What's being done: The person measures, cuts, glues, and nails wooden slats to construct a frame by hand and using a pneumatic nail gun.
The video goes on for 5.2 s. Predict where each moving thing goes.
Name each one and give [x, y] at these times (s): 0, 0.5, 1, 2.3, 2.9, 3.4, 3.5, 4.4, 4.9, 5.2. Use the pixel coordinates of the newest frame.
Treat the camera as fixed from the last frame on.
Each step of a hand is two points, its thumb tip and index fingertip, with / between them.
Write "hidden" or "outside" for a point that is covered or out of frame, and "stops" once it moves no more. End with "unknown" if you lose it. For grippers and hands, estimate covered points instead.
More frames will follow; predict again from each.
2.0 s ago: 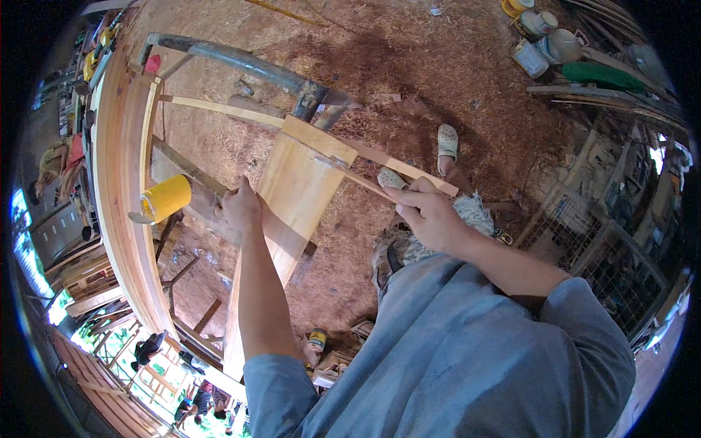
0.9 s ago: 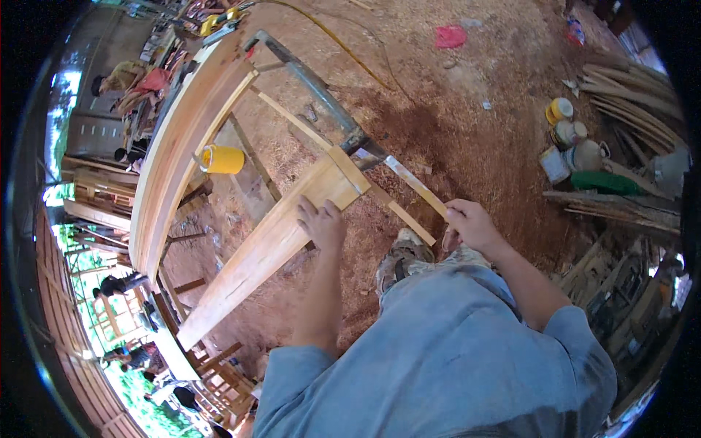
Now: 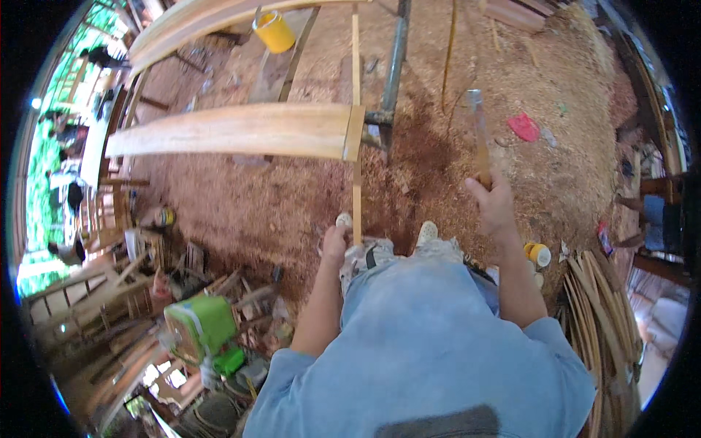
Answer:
short wooden glue spreader stick: [482, 153] [467, 118] [427, 61] outside outside outside outside [448, 105] [421, 159] [418, 172]
long thin wooden slat: [357, 126] [364, 115] [363, 117] [366, 94] [368, 104] [368, 102] [366, 104] [377, 93] [377, 95] [377, 107]
left hand: [345, 218]/[355, 223] [355, 241]/[365, 241] [380, 240]/[372, 236] [334, 243]/[327, 252] [371, 252]/[362, 259] [373, 251]/[359, 254] [373, 250]/[362, 253] [366, 216]/[359, 217] [376, 190]/[370, 189] [345, 208]/[366, 198]
right hand: [473, 177]/[475, 180] [465, 139]/[464, 137] [423, 85]/[424, 84] outside outside outside outside [459, 115]/[451, 106] [432, 162]/[423, 157] [428, 176]/[421, 167]

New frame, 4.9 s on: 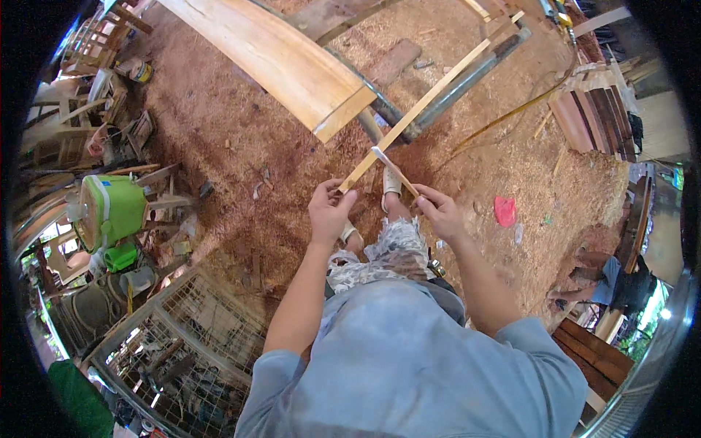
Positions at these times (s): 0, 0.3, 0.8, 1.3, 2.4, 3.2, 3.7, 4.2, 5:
short wooden glue spreader stick: [410, 186] [397, 194] [400, 195] [412, 175] [431, 169] [415, 185] [407, 190] [412, 185] [413, 197]
long thin wooden slat: [422, 104] [412, 114] [401, 122] [419, 119] stops
left hand: [346, 186]/[342, 180] [305, 183]/[332, 184] [300, 186]/[327, 184] [295, 228]/[303, 235] [288, 250]/[297, 261] [292, 247]/[300, 258] [284, 240]/[296, 250] [285, 246]/[292, 257] [287, 243]/[298, 254]
right hand: [418, 197]/[412, 185] [404, 204]/[403, 191] [410, 208]/[406, 196] [422, 188]/[419, 177] [435, 173]/[431, 161] [424, 189]/[422, 176] [414, 196]/[412, 183] [421, 193]/[421, 179] [418, 196]/[411, 193]

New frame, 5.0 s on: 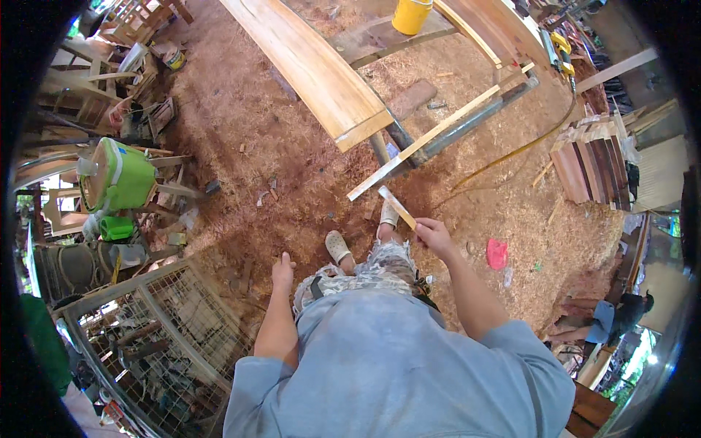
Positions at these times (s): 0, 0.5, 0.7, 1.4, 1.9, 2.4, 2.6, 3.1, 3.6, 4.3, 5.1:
short wooden glue spreader stick: [412, 221] [422, 198] [420, 211] [401, 219] [403, 213] [408, 205] [386, 225] [390, 221] [470, 143] outside outside
long thin wooden slat: [432, 132] [432, 132] [432, 132] [432, 132] [432, 132] [432, 132] [432, 132] [432, 132] [432, 132] [477, 99] [473, 64]
left hand: [284, 248]/[292, 261] [285, 249]/[292, 262] [285, 245]/[290, 257] [286, 253]/[290, 263] [288, 244]/[291, 255] [288, 245]/[295, 259] [287, 242]/[292, 254] [289, 238]/[292, 250] [340, 208]/[334, 202] [339, 211]/[328, 203] [315, 173]/[306, 168]
right hand: [417, 220]/[411, 217] [427, 206]/[425, 196] [421, 216]/[417, 205] [406, 227]/[403, 213] [406, 220]/[405, 210] [407, 209]/[404, 197] [392, 229]/[389, 217] [395, 230]/[392, 217] [471, 155]/[472, 149] outside [452, 87]/[446, 86]

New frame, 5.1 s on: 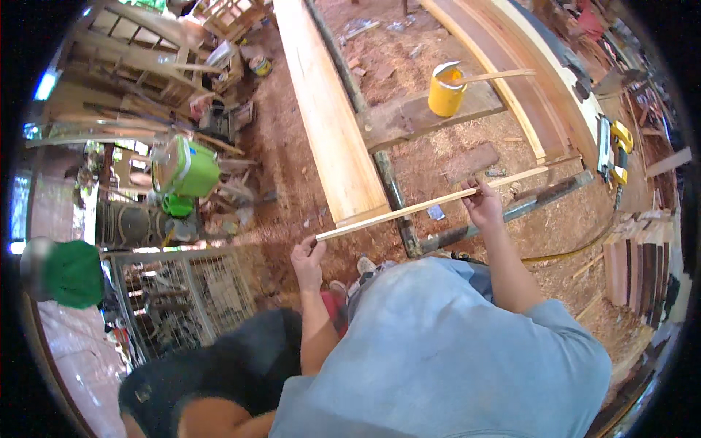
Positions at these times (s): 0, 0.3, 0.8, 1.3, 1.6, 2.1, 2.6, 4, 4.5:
long thin wooden slat: [436, 201] [442, 194] [445, 204] [448, 223] [456, 224] [452, 236] [473, 245] [476, 245] [459, 235]
wide light wooden plank: [313, 99] [316, 84] [310, 81] [314, 98] [327, 144] stops
left hand: [322, 240]/[317, 234] [347, 237]/[345, 232] [346, 228]/[346, 221] [356, 278]/[358, 276] [308, 281]/[304, 275] [329, 280]/[323, 276] [347, 278]/[343, 273] [347, 272]/[345, 271] [344, 267]/[341, 267]
right hand: [483, 178]/[477, 176] [491, 175]/[480, 173] [485, 184]/[477, 188] [483, 206]/[480, 202] [490, 203]/[487, 193] [489, 212]/[488, 204] [504, 216]/[504, 213] [501, 216]/[501, 216] [410, 266]/[412, 271]

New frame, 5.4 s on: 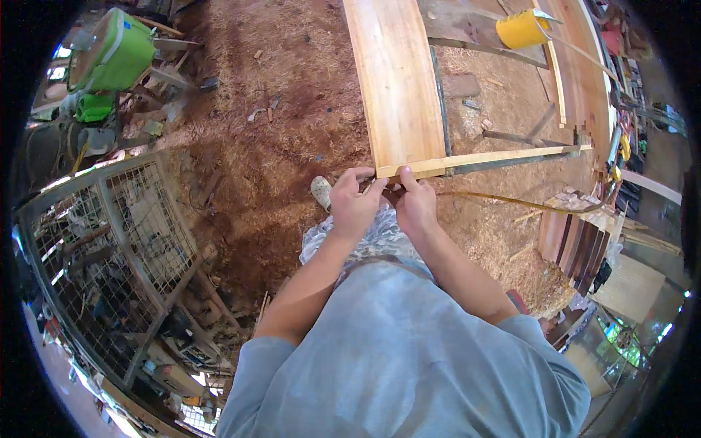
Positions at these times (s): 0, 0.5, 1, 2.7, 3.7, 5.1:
long thin wooden slat: [482, 158] [498, 154] [483, 158] [497, 152] [500, 148] [485, 151]
yellow pneumatic nail gun: [619, 153] [619, 153] [619, 153] [619, 153] [601, 192] [396, 195]
left hand: [383, 175]/[371, 172] [396, 164]/[391, 149] [410, 173]/[408, 140] [391, 162]/[394, 130] [388, 165]/[386, 136] [408, 164]/[423, 136]
right hand: [405, 165]/[400, 163] [394, 164]/[392, 161] [384, 173]/[385, 170] [568, 219]/[560, 214] [586, 197]/[589, 195] [378, 168]/[385, 177]

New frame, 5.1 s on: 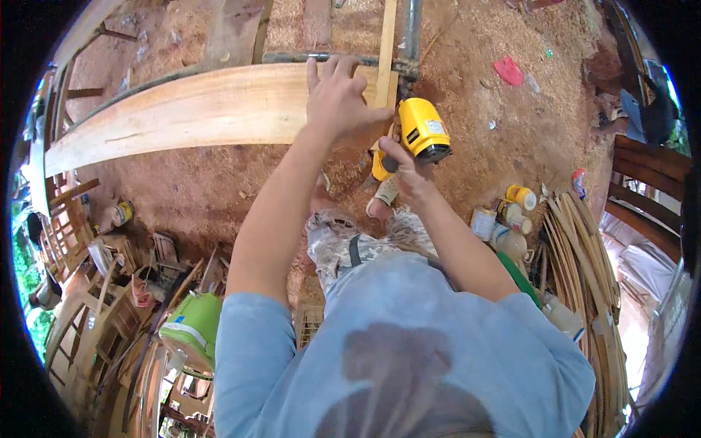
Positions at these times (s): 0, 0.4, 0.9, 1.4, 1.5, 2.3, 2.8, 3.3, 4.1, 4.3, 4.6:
long thin wooden slat: [389, 22] [388, 31] [388, 27] [385, 51] [386, 53] [376, 30] [380, 41] [386, 43] [383, 29] [377, 31] [374, 34]
yellow pneumatic nail gun: [414, 135] [411, 134] [412, 142] [416, 135] [415, 135] [404, 138] [413, 137] [421, 139] [424, 184] [396, 157] [382, 162]
left hand: [385, 111]/[358, 84] [389, 113]/[360, 85] [384, 119]/[351, 101] [385, 119]/[354, 98] [387, 119]/[354, 99] [373, 111]/[341, 93] [375, 111]/[344, 93] [382, 116]/[352, 93] [387, 107]/[358, 86] stops
right hand: [381, 140]/[393, 131] [382, 141]/[390, 135] [378, 146]/[387, 136] [384, 145]/[393, 133] [382, 147]/[392, 135] [367, 145]/[378, 132] [375, 145]/[386, 129] [387, 149]/[405, 132] [454, 218]/[440, 179] [442, 201]/[428, 164] [432, 194]/[419, 159]

